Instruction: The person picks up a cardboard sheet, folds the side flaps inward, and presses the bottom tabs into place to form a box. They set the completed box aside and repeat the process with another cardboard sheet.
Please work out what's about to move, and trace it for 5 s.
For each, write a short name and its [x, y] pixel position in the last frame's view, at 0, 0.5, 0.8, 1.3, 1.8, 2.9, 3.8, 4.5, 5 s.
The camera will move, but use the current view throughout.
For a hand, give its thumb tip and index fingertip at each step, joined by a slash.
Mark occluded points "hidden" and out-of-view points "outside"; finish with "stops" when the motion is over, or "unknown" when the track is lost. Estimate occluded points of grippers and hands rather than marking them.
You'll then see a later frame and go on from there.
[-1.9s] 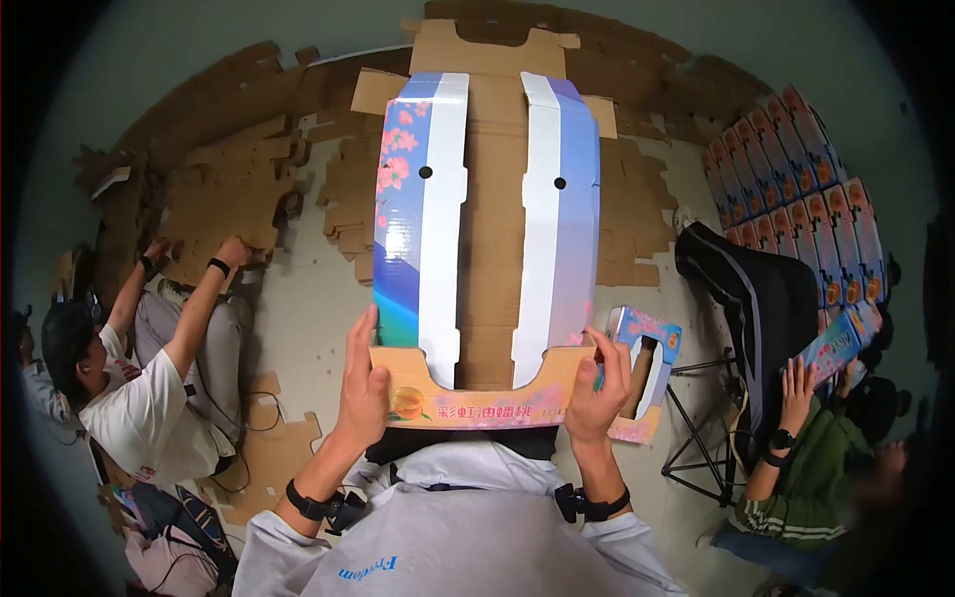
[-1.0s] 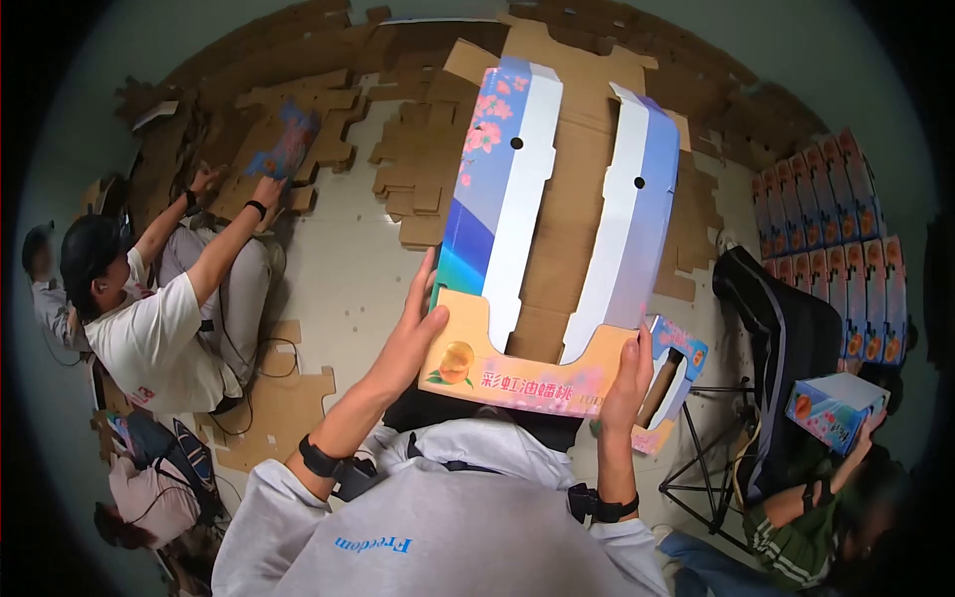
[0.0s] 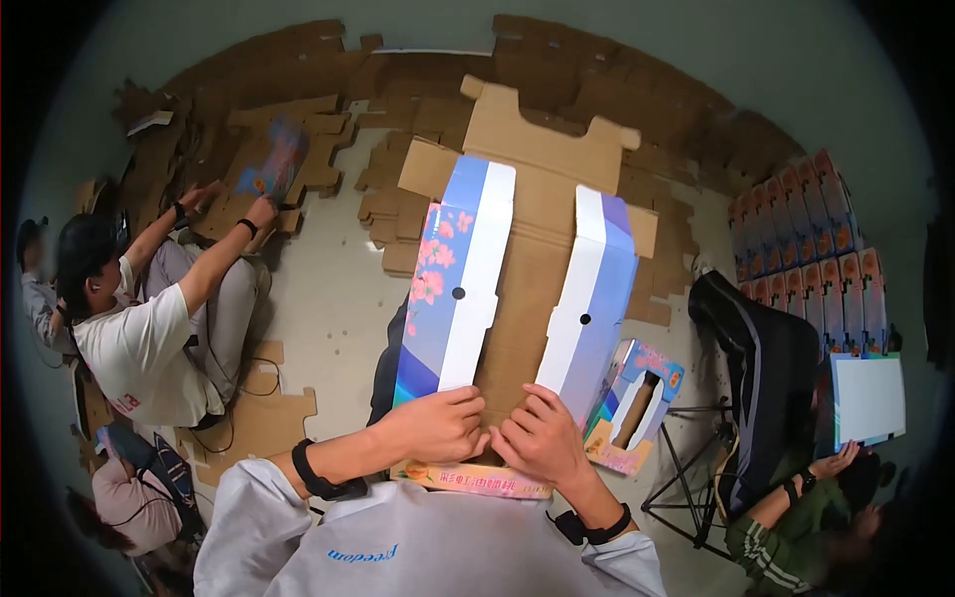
colorful peach-print cardboard box: [516, 321] [504, 336] [500, 344] [508, 342] [502, 347] [498, 348] [498, 360] [499, 353] [486, 351]
left hand: [477, 434]/[454, 429] [508, 242]/[495, 201] [499, 238]/[480, 212] [459, 185]/[466, 170] [433, 190]/[449, 188] [433, 200]/[462, 202] [434, 204]/[435, 176] [452, 213]/[445, 188] [491, 356]/[510, 291]
right hand: [499, 431]/[511, 431] [576, 254]/[592, 227] [577, 244]/[586, 234] [615, 213]/[604, 199] [638, 231]/[608, 227] [632, 254]/[615, 247] [632, 265]/[631, 263] [618, 269]/[623, 280] [538, 358]/[591, 304]

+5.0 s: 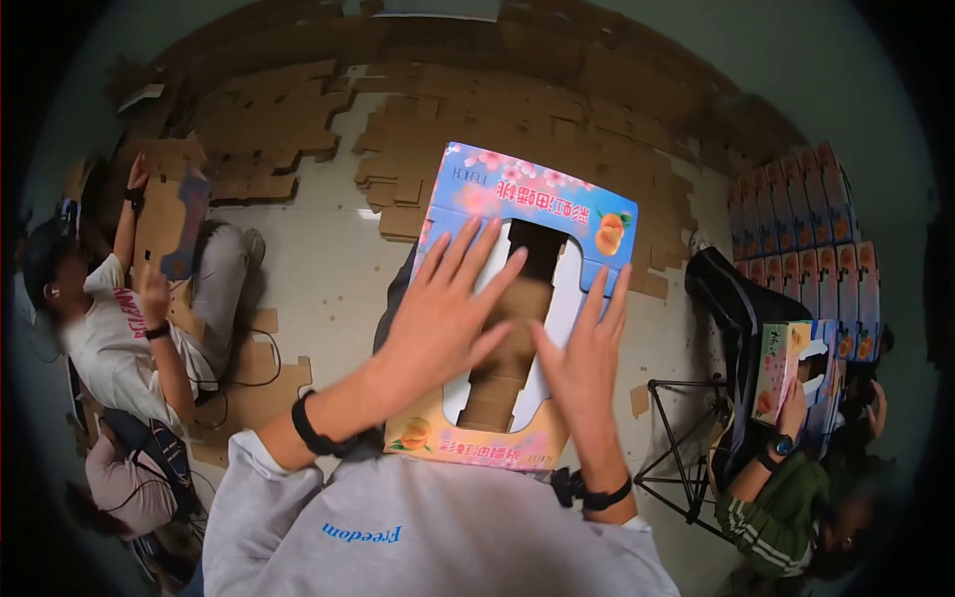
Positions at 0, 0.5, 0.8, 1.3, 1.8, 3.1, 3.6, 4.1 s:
colorful peach-print cardboard box: [512, 310] [518, 296] [532, 293] [620, 330] [622, 347] [636, 328] stops
flat brown die-cut cardboard sheet: [522, 137] [522, 137] [522, 137] [522, 137] [522, 137] [513, 103] [513, 160] [482, 222]
left hand: [504, 319]/[526, 252] [456, 328]/[455, 267] [460, 375]/[433, 284] [484, 313]/[491, 296] [437, 280]/[435, 271] [391, 315]/[388, 310] [380, 210]/[431, 216] [331, 277]/[339, 254]
right hand: [549, 323]/[604, 270] [546, 334]/[612, 281] [573, 324]/[631, 281] [627, 345]/[669, 308] [594, 350]/[609, 332] [560, 236]/[566, 236] [579, 286]/[568, 279] [618, 339]/[612, 320]

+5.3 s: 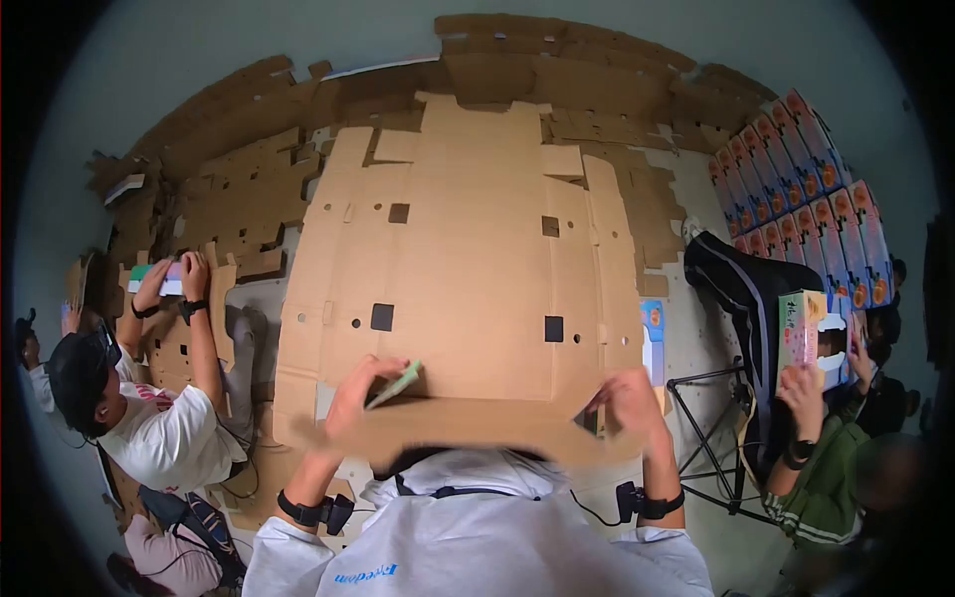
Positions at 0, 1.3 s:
flat brown die-cut cardboard sheet: [470, 276] [419, 272]
left hand: [412, 414]/[403, 374] [442, 415]/[439, 355]
right hand: [594, 381]/[591, 386] [541, 390]/[529, 344]

